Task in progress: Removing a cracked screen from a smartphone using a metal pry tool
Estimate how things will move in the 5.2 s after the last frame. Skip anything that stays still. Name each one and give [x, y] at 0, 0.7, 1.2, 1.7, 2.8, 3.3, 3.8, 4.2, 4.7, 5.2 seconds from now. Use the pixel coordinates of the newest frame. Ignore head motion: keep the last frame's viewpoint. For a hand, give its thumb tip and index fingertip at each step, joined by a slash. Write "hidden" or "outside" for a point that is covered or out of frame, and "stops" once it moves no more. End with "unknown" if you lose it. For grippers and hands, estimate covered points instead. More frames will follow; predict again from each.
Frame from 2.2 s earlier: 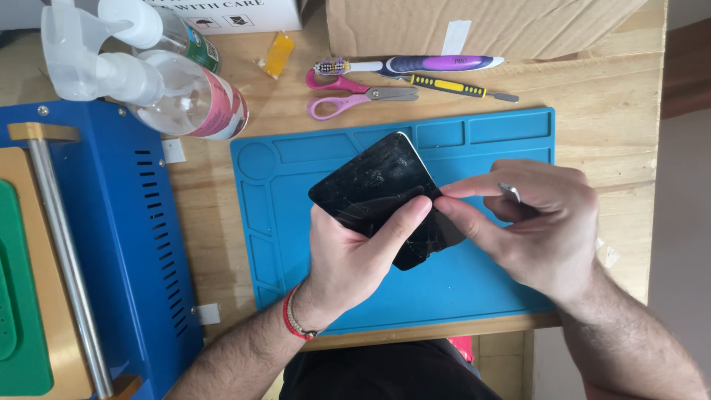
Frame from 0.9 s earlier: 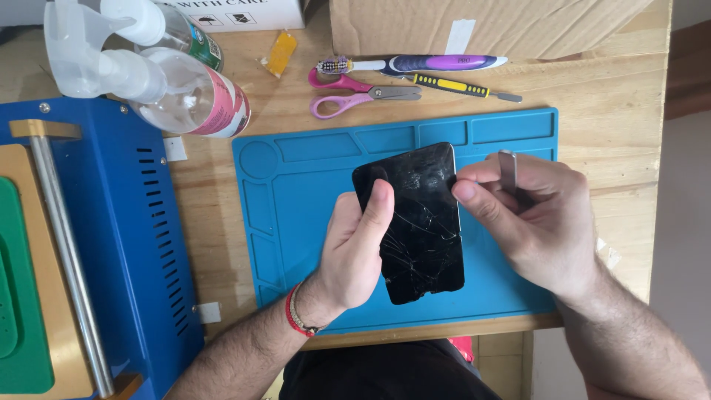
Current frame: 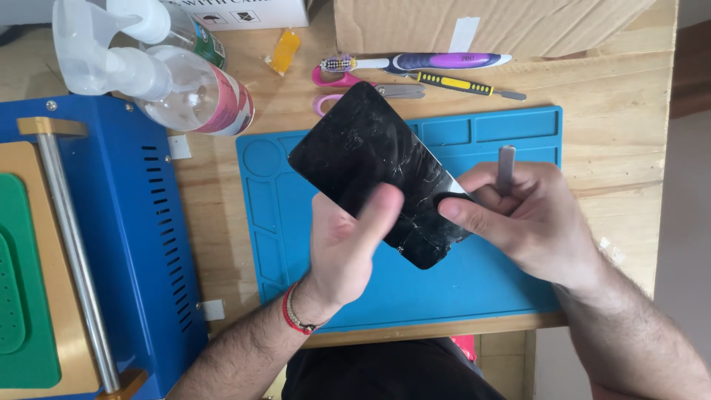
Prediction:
cracked black smartphone screen: [380, 173] [419, 200] [475, 150] [373, 163] [395, 180] [415, 194] [440, 220] [428, 239] [429, 239] [432, 257]
silver metal scalpel pry tool: [505, 174] [520, 160] [601, 121] [496, 179] [539, 192] [530, 193] [543, 172] [516, 175] [532, 186] [526, 189]
left hand: [393, 188]/[407, 154] [457, 230]/[456, 210] [366, 194]/[406, 133] [406, 181]/[385, 212] [438, 199]/[436, 192] [451, 214]/[456, 200] [465, 242]/[429, 254] [441, 205]/[456, 180] [441, 208]/[453, 200] [457, 221]/[418, 249]
right hand: [446, 208]/[444, 205] [469, 212]/[464, 151] [565, 128]/[556, 142] [475, 205]/[454, 206] [455, 188]/[467, 183] [459, 191]/[467, 164] [476, 185]/[478, 157] [457, 201]/[459, 163] [458, 189]/[469, 171] [460, 196]/[464, 188]

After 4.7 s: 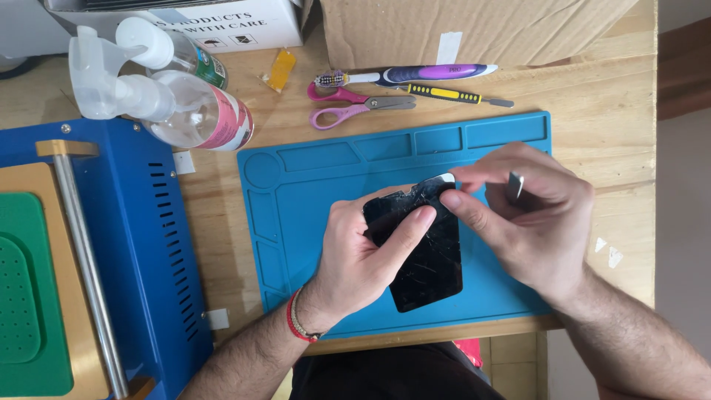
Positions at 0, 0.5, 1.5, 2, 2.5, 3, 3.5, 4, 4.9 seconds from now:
cracked black smartphone screen: [419, 242] [422, 259] [434, 221] [452, 223] [471, 144] [366, 199] [376, 214] [375, 221] [377, 204]
silver metal scalpel pry tool: [514, 188] [508, 191] [531, 159] [555, 137] [585, 129] [493, 180] [524, 197] [550, 227] [555, 164]
left hand: [428, 211]/[441, 204] [443, 223]/[407, 251] [439, 222]/[439, 213] [371, 200]/[450, 198] [340, 203]/[375, 236] [405, 204]/[395, 190] [436, 224]/[431, 217] [436, 233]/[437, 230] [413, 223]/[418, 186]
right hand: [445, 194]/[455, 175] [447, 200]/[450, 192] [483, 172]/[479, 166] [515, 154]/[513, 155] [565, 109]/[578, 125] [467, 201]/[473, 205] [458, 199]/[457, 191] [461, 206]/[466, 197] [589, 103]/[536, 143]

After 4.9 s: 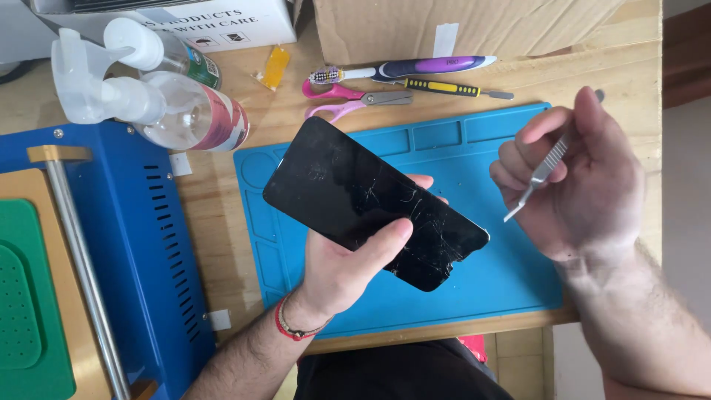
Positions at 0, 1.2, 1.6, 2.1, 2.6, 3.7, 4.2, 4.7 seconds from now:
cracked black smartphone screen: [371, 203] [381, 209] [379, 209] [388, 218] [392, 220] [393, 220] [394, 220] [397, 229]
silver metal scalpel pry tool: [552, 159] [556, 156] [549, 153] [528, 152] [515, 153] [504, 151] [496, 150] [473, 161]
left hand: [408, 222]/[413, 184] [428, 225]/[423, 218] [428, 224]/[423, 206] [433, 233]/[432, 218] [433, 232]/[434, 223] [435, 231]/[430, 228] [431, 230]/[429, 223] [434, 240]/[442, 237]
right hand: [587, 95]/[532, 137] [479, 189]/[503, 176] [469, 193]/[484, 184] [462, 209]/[481, 194] [456, 217]/[470, 200] [452, 211]/[468, 198] [446, 213]/[461, 201] [447, 213]/[453, 202]

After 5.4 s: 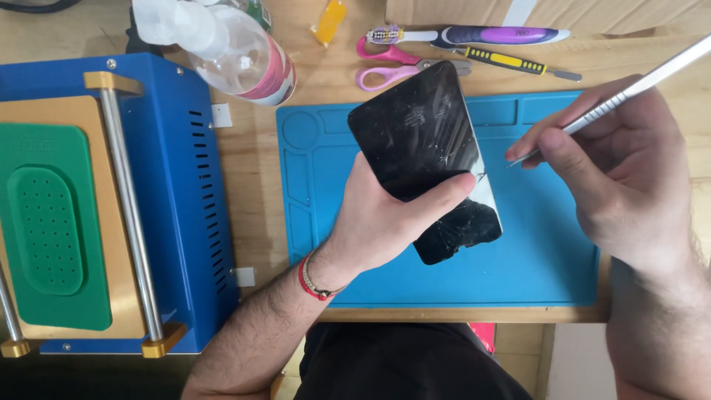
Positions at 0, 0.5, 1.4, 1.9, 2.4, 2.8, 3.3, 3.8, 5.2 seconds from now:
cracked black smartphone screen: [428, 161] [326, 139] [304, 160] [259, 157] [298, 138] [343, 123] [364, 128] [431, 161] [436, 166]
silver metal scalpel pry tool: [611, 103] [674, 96] [670, 101] [665, 100] [479, 201] [464, 218] [563, 141] [542, 147] [544, 150]
small black glass shard: hidden [491, 206] [491, 206] [491, 206] [491, 206] [502, 190] [515, 170] [487, 164] [496, 169]
left hand: [469, 178]/[454, 171] [388, 143]/[334, 102] [365, 136]/[318, 103] [321, 134]/[235, 113] [356, 125]/[289, 92] [396, 127]/[369, 95] [411, 134]/[384, 105] [476, 173]/[465, 168] [478, 177]/[465, 171]
right hand: [546, 133]/[564, 122] [577, 116]/[615, 113] [590, 128]/[602, 121] [595, 119]/[605, 110] [488, 223]/[489, 206] [490, 213]/[511, 227] [525, 177]/[522, 171] [493, 173]/[498, 167] [507, 172]/[499, 160]

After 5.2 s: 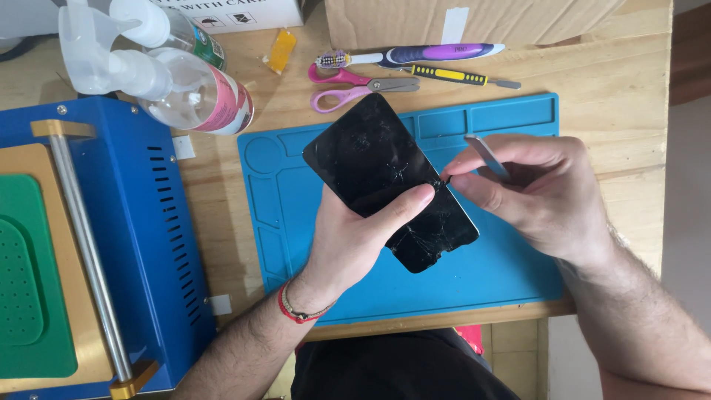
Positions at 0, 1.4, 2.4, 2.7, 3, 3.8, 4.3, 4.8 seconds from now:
cracked black smartphone screen: [390, 181] [393, 185] [221, 172] [202, 175] [180, 169] [350, 183] [336, 173] [346, 177]
silver metal scalpel pry tool: [489, 158] [474, 158] [484, 147] [611, 64] [657, 53] [589, 122] [564, 358] [539, 357]
small black glass shard: [448, 179] [444, 183] [423, 197] [423, 197] [423, 197] hidden hidden hidden
left hand: [430, 189]/[418, 184] [417, 180]/[415, 162] [194, 164]/[159, 131] [173, 166]/[152, 117] [193, 155]/[131, 136] [409, 188]/[398, 197] [392, 178]/[369, 185] [399, 182]/[383, 189]
right hand: [458, 181]/[450, 170] [449, 186]/[457, 194] [463, 158]/[462, 152] [599, 82]/[558, 103] [649, 68]/[602, 70] [519, 127]/[521, 122] [534, 325]/[540, 316] [524, 320]/[526, 311]

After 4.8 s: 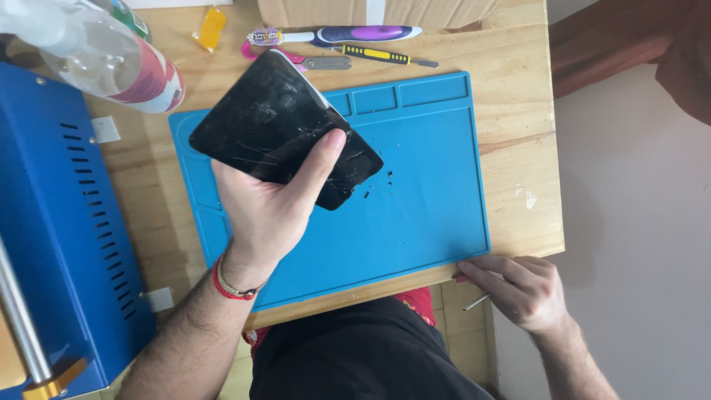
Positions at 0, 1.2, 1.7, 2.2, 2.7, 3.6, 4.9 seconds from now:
cracked black smartphone screen: [287, 131] [299, 129] [303, 131] [318, 141] [314, 138] [309, 137] [316, 150]
silver metal scalpel pry tool: [478, 302] [455, 81] [427, 98] [422, 109] [421, 110] [422, 138] [422, 117]
left hand: [337, 134]/[323, 142] [340, 128]/[323, 140] [344, 131]/[334, 137] [356, 142]/[348, 144] [351, 138]/[342, 136] [347, 136]/[342, 142] [358, 145]/[354, 152]
right hand: [463, 273]/[464, 264] [407, 100]/[396, 100] [389, 118]/[384, 117] [379, 142]/[377, 135] [377, 140]/[373, 135] [366, 143]/[366, 133] [373, 154]/[379, 147]

